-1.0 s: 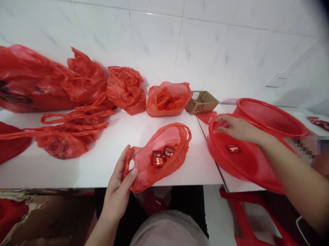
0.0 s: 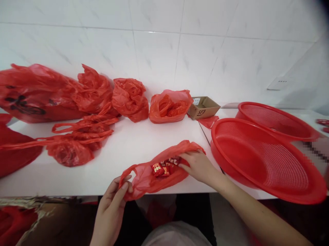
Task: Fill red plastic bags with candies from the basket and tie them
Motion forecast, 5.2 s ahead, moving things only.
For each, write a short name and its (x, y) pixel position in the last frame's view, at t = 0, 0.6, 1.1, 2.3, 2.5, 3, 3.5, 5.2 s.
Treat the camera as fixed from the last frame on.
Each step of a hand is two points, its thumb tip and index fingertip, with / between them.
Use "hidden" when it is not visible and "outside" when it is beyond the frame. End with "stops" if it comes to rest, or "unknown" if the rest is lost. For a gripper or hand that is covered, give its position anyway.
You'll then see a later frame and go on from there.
red plastic bag: (160, 171) (161, 172) (159, 172) (162, 146) (155, 145) (144, 151) (146, 150) (166, 164)
red plastic basket: (265, 161) (268, 160) (252, 161) stops
left hand: (130, 183)/(130, 178) (129, 169)/(127, 177) (135, 169)/(134, 166) (111, 110)/(110, 116) (105, 103)/(106, 106) (111, 89)/(115, 65) (125, 100)/(124, 75) (136, 119)/(140, 96)
right hand: (179, 161)/(174, 157) (235, 177)/(229, 165) (213, 162)/(202, 150) (206, 110)/(193, 99) (195, 105)/(187, 98) (186, 109)/(181, 104) unknown

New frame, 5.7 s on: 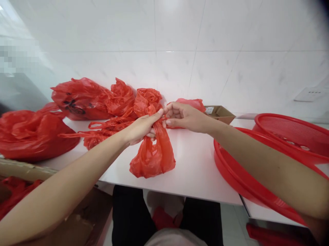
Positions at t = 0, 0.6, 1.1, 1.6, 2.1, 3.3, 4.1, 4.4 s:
red plastic bag: (153, 154) (163, 150) (161, 155) (161, 153) (163, 154) (162, 152) (120, 162) outside
left hand: (167, 111)/(164, 129) (153, 134)/(162, 132) (141, 147)/(145, 153) (156, 142)/(157, 144) (156, 140)/(156, 146) (143, 143)/(142, 144) (118, 147)/(117, 152) outside
right hand: (165, 122)/(166, 116) (164, 125)/(159, 127) (182, 134)/(181, 141) (165, 144)/(168, 143) (172, 141)/(175, 143) (179, 140)/(179, 145) (181, 141)/(183, 144) (131, 162)/(132, 159)

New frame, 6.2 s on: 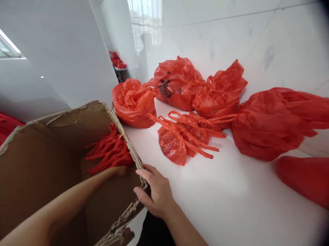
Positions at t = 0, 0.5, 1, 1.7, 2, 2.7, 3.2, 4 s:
small tied red bag: (172, 144) (172, 144) (136, 134) (121, 169) (119, 177) (119, 177) hidden hidden
small tied red bag: (191, 138) (191, 138) (191, 138) (191, 138) (191, 138) (186, 136) (97, 188) (114, 185)

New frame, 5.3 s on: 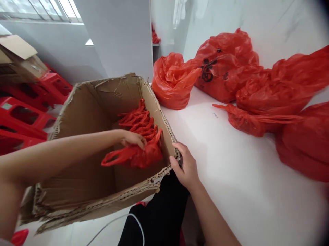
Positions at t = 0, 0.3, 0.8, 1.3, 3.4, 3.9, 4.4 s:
small tied red bag: (144, 154) (151, 156) (151, 152) (151, 147) hidden hidden hidden
small tied red bag: (246, 122) (246, 122) (246, 122) (246, 122) (148, 151) (148, 153) (148, 155)
left hand: (146, 151)/(146, 149) (155, 153)/(154, 152) unknown

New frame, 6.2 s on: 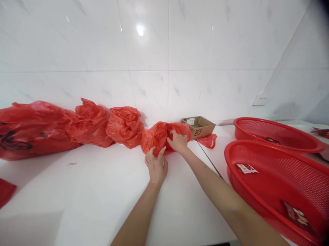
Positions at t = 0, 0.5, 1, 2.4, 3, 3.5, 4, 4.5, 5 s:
red plastic bag: (172, 135) (175, 126) hidden (169, 206) (164, 214) (170, 206) (173, 204) (171, 208) (172, 209)
red plastic basket: (283, 188) (283, 188) (283, 188) (283, 188) (283, 188) (283, 188) (304, 194) (247, 172) (247, 172)
red and white candy packets: (247, 169) (247, 169) (247, 169) (247, 169) (247, 169) (247, 169) (247, 169) (226, 167) (208, 166)
left hand: (163, 158)/(164, 148) (163, 160)/(158, 146) (163, 151)/(163, 142) (128, 209)/(130, 201) (144, 192)/(148, 180) (151, 197)/(152, 197) (147, 196)/(146, 188) (146, 202)/(145, 195) (147, 204)/(144, 200)
right hand: (168, 139)/(169, 135) (188, 117)/(182, 115) unknown

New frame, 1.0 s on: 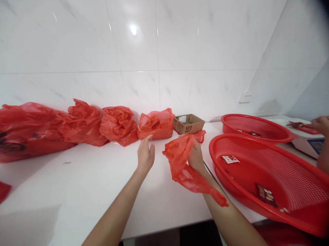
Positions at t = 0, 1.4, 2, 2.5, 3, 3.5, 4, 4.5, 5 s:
red plastic bag: hidden (157, 192) (153, 200) (159, 193) (161, 191) (160, 195) (161, 196) stops
red plastic basket: (270, 178) (270, 178) (270, 178) (270, 178) (268, 175) (226, 161) stops
red and white candy packets: (230, 159) (230, 159) (230, 159) (230, 159) (230, 159) (212, 159) (196, 159) (201, 155) (201, 145)
left hand: (154, 146)/(154, 138) (120, 198)/(123, 191) (136, 183)/(140, 173) (141, 185)/(143, 186) (137, 185)/(138, 180) (137, 191)/(137, 186) (138, 192)/(135, 190) (136, 193)/(135, 190) (134, 195)/(135, 192)

